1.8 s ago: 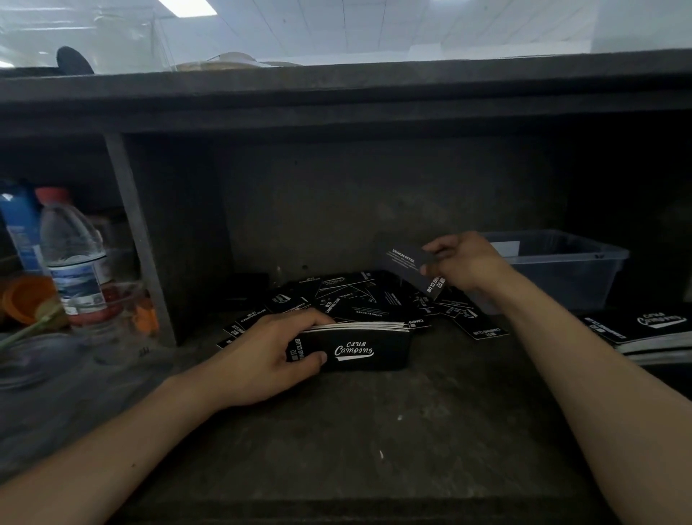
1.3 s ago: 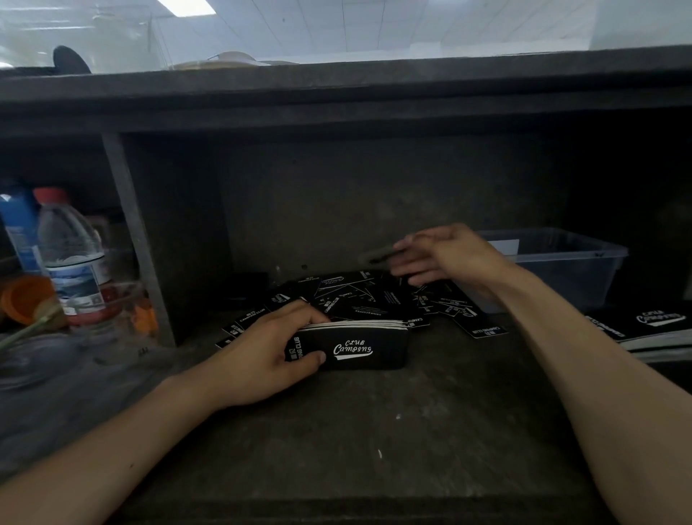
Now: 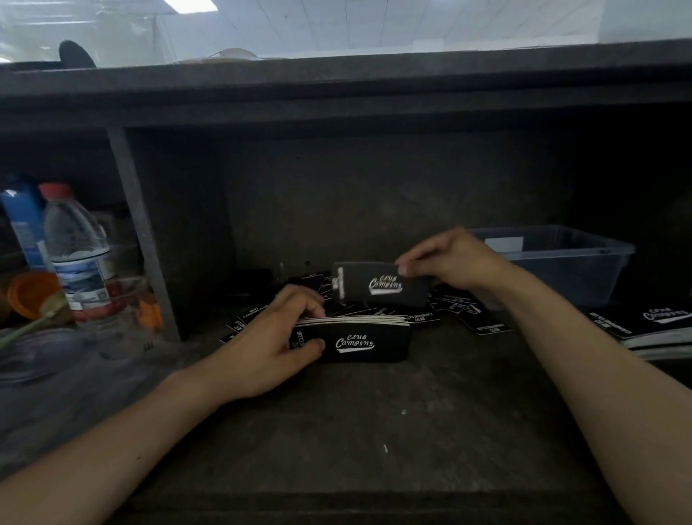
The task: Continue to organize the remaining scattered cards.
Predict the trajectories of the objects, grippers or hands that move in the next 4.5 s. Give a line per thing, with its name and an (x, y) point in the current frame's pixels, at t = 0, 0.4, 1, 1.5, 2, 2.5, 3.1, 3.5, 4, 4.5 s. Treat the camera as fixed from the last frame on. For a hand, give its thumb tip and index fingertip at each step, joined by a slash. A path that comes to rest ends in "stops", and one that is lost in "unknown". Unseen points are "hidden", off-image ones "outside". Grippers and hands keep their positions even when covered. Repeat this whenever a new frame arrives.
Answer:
black printed card: hidden hidden hidden (430, 305) (410, 269) (367, 309) hidden hidden hidden hidden
left hand: (324, 344)/(325, 323) (327, 339)/(341, 313) (328, 339)/(339, 320) (329, 339)/(338, 324) (328, 341)/(337, 317) (325, 348)/(338, 297) (328, 349)/(339, 316) (327, 351)/(334, 320) (327, 352)/(331, 285) (327, 350)/(331, 320)
right hand: (401, 269)/(396, 261) (395, 289)/(408, 278) (428, 314)/(401, 300) (451, 325)/(414, 297) (437, 247)/(425, 235) (388, 286)/(371, 291) (435, 297)/(406, 291) (433, 294)/(419, 288) (386, 300)/(368, 303) (415, 302)/(425, 293)

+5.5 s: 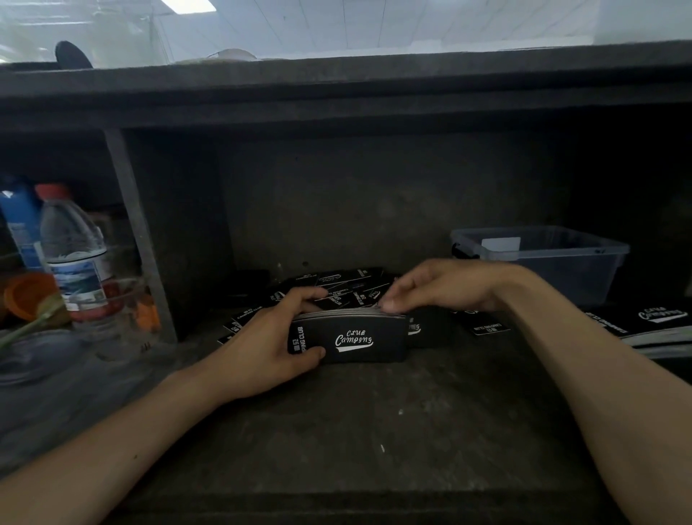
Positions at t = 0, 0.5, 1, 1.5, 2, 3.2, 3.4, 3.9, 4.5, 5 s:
black printed card: hidden hidden hidden hidden hidden (404, 284) (395, 285) (375, 290) hidden hidden
black printed card: hidden hidden hidden hidden hidden hidden hidden hidden (423, 307) (405, 288)
left hand: (324, 351)/(327, 292) (325, 352)/(329, 318) (322, 352)/(325, 320) (322, 354)/(324, 325) (324, 351)/(332, 324) (323, 354)/(327, 326) (322, 354)/(322, 328) (327, 356)/(327, 298) (312, 345)/(322, 323) (318, 348)/(327, 323)
right hand: (387, 313)/(377, 311) (425, 299)/(401, 276) (408, 297)/(388, 298) (426, 310)/(416, 295) (396, 283)/(371, 275) (410, 281)/(409, 264) (405, 268)/(399, 262) (384, 289)/(389, 293) (401, 317)/(411, 285) (401, 263)/(401, 240)

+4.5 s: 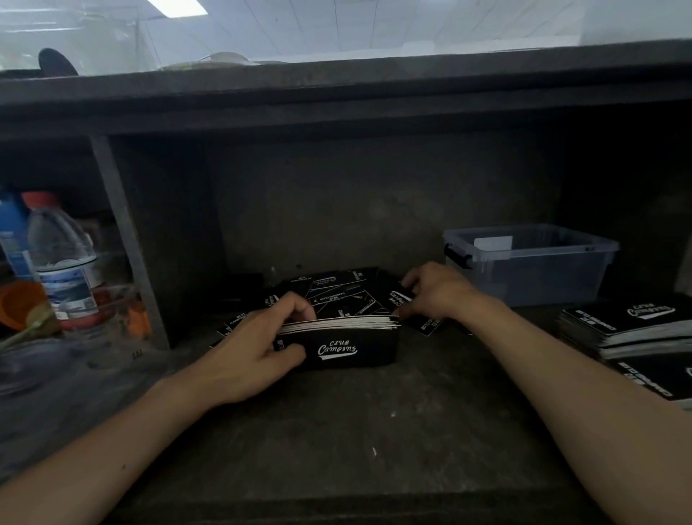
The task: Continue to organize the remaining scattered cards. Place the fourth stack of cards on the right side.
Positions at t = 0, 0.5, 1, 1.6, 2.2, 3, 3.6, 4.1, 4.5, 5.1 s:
thick stack of black cards: (337, 343) (338, 341) (339, 341) (343, 337) (368, 329) (621, 331) (646, 354) stops
pile of loose black cards: (339, 296) (339, 296) (339, 296) (339, 296) (339, 296) (339, 296) (326, 305) (342, 309) (328, 311) (347, 295)
black printed card: (416, 308) (397, 290) (355, 264) hidden hidden hidden hidden hidden hidden hidden
black printed card: hidden hidden hidden hidden hidden hidden hidden hidden (365, 325) (382, 320)
left hand: (304, 349)/(313, 327) (310, 352)/(319, 327) (316, 356)/(307, 283) (320, 355)/(325, 318) (351, 341)/(357, 314) (670, 351)/(617, 333) (309, 342)/(270, 304) (337, 347)/(338, 295) (299, 335)/(308, 313) (309, 323)/(319, 298)
right hand: (394, 318)/(404, 286) (393, 265)/(393, 241) (389, 263)/(381, 249) (393, 298)/(366, 294) (436, 335)/(418, 298) outside (358, 288)/(377, 263) (373, 291)/(384, 291) (351, 311)/(372, 313) (388, 294)/(396, 275)

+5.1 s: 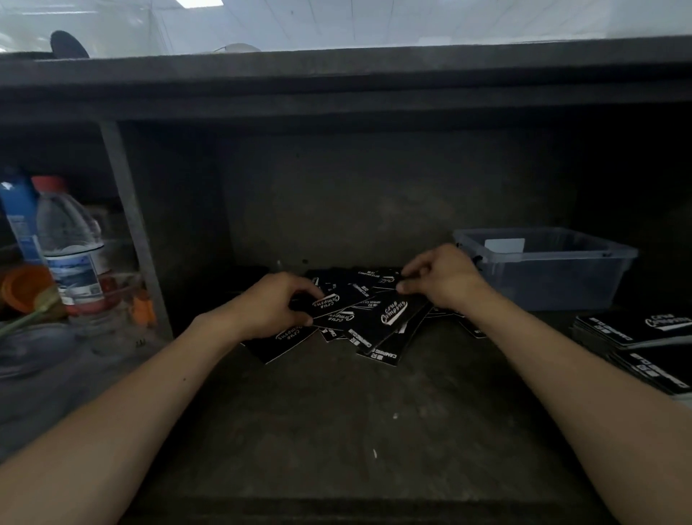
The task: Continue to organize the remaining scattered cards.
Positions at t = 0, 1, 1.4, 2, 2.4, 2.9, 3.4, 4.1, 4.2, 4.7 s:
thin stack of black cards: hidden (364, 338) (344, 338) (345, 335) (341, 342) (343, 340) (343, 340) (342, 336) stops
black printed card: hidden (456, 333) (436, 338) hidden hidden hidden hidden hidden hidden hidden
black printed card: hidden hidden hidden hidden hidden hidden hidden (409, 234) (393, 259) (361, 301)
left hand: (313, 319)/(323, 294) (347, 337)/(344, 332) (319, 337)/(314, 339) (318, 342)/(319, 335) (320, 354)/(332, 333) (322, 345)/(331, 346) (313, 343)/(322, 343) (321, 343)/(326, 339) (323, 342)/(322, 330) (321, 337)/(341, 292)
right hand: (394, 292)/(402, 273) (419, 344)/(421, 321) (427, 351)/(418, 326) (378, 285)/(349, 282) (377, 318)/(380, 294) (402, 348)/(374, 309) (381, 320)/(383, 302) (411, 235)/(417, 207) (399, 256)/(406, 212) (371, 284)/(372, 278)

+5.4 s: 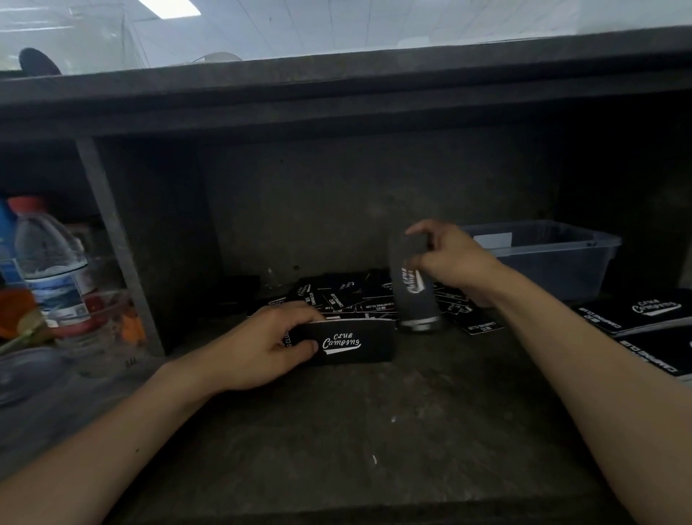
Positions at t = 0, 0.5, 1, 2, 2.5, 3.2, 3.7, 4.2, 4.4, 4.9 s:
black printed card: (413, 281) (359, 313) hidden hidden hidden hidden hidden hidden hidden hidden
black printed card: hidden hidden (408, 320) (353, 307) hidden hidden hidden hidden hidden hidden
black printed card: hidden hidden hidden hidden (391, 297) (363, 314) hidden hidden hidden hidden
black printed card: hidden hidden hidden hidden hidden hidden hidden (389, 306) (387, 307) (375, 312)
left hand: (320, 345)/(330, 339) (316, 347)/(312, 319) (321, 350)/(327, 342) (317, 340)/(311, 308) (319, 344)/(331, 325) (325, 348)/(329, 296) (317, 349)/(339, 316) (317, 348)/(338, 329) (327, 342)/(329, 340) (324, 355)/(322, 314)
right hand: (406, 263)/(400, 237) (393, 313)/(376, 310) (388, 309)/(391, 303) (398, 319)/(381, 308) (387, 311)/(390, 274) (373, 309)/(363, 311) (388, 317)/(379, 294) (396, 317)/(376, 291) (389, 319)/(385, 294) (388, 311)/(378, 302)

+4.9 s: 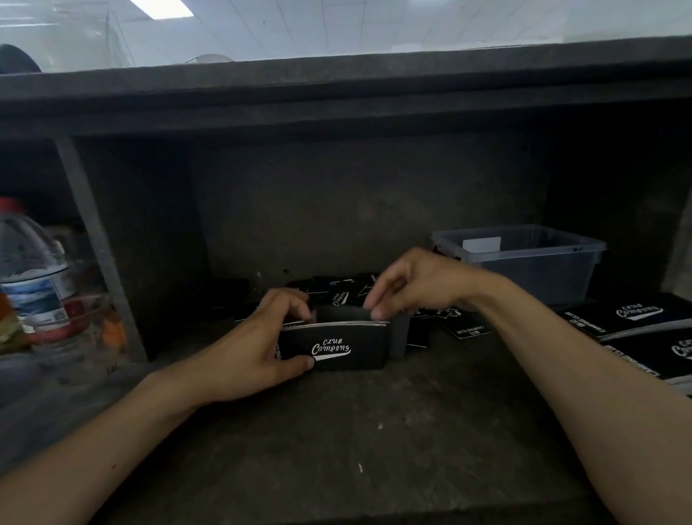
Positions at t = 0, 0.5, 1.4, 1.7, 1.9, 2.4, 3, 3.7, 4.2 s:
black printed card: hidden hidden hidden hidden hidden (342, 307) (360, 308) hidden hidden
black printed card: hidden hidden hidden hidden hidden hidden hidden (391, 302) (382, 274)
left hand: (310, 360)/(309, 318) (303, 358)/(322, 354) (314, 358)/(320, 350) (316, 356)/(322, 350) (315, 360)/(322, 326) (300, 367)/(299, 366) (301, 357)/(318, 336) (305, 355)/(313, 348) (308, 358)/(316, 345)
right hand: (375, 315)/(365, 306) (387, 343)/(379, 317) (388, 312)/(367, 295) (384, 322)/(383, 298) (380, 315)/(375, 302) (367, 311)/(336, 302) (372, 306)/(365, 287) (387, 311)/(384, 277) (385, 261)/(395, 204)

